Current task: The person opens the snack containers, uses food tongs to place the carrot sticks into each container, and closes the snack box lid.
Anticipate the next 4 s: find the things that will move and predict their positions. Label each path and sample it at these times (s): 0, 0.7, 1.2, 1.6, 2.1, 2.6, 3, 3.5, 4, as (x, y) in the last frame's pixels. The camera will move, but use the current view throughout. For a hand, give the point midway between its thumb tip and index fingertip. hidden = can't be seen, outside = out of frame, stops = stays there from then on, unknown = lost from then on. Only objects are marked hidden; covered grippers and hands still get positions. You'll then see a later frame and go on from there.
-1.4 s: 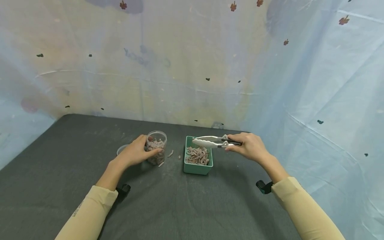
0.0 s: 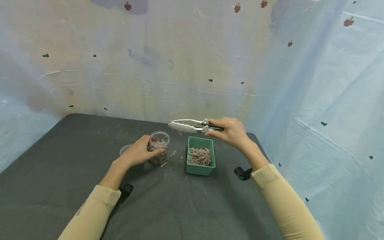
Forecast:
metal food tongs with white tips: (200, 126) (182, 130) (182, 135) (192, 133) (220, 135) (238, 146) (238, 155) (238, 159) (239, 159)
small bunch of brownish snack sticks: (172, 123) (154, 128) (155, 139) hidden hidden hidden hidden hidden hidden
right hand: (204, 129) (186, 131) (185, 135) (195, 135) (221, 139) (239, 150) (241, 159) (239, 162) (240, 159)

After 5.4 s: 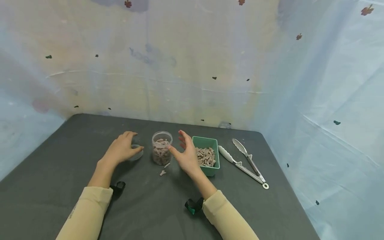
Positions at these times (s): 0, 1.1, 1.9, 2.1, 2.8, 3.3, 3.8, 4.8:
round clear plastic lid: (136, 151) (138, 147) (144, 129) (152, 129) (166, 135) (165, 136) stops
left hand: (136, 141) (136, 153) (143, 131) (150, 131) (164, 139) (164, 139) (163, 138) (159, 139)
right hand: (171, 138) (163, 144) stops

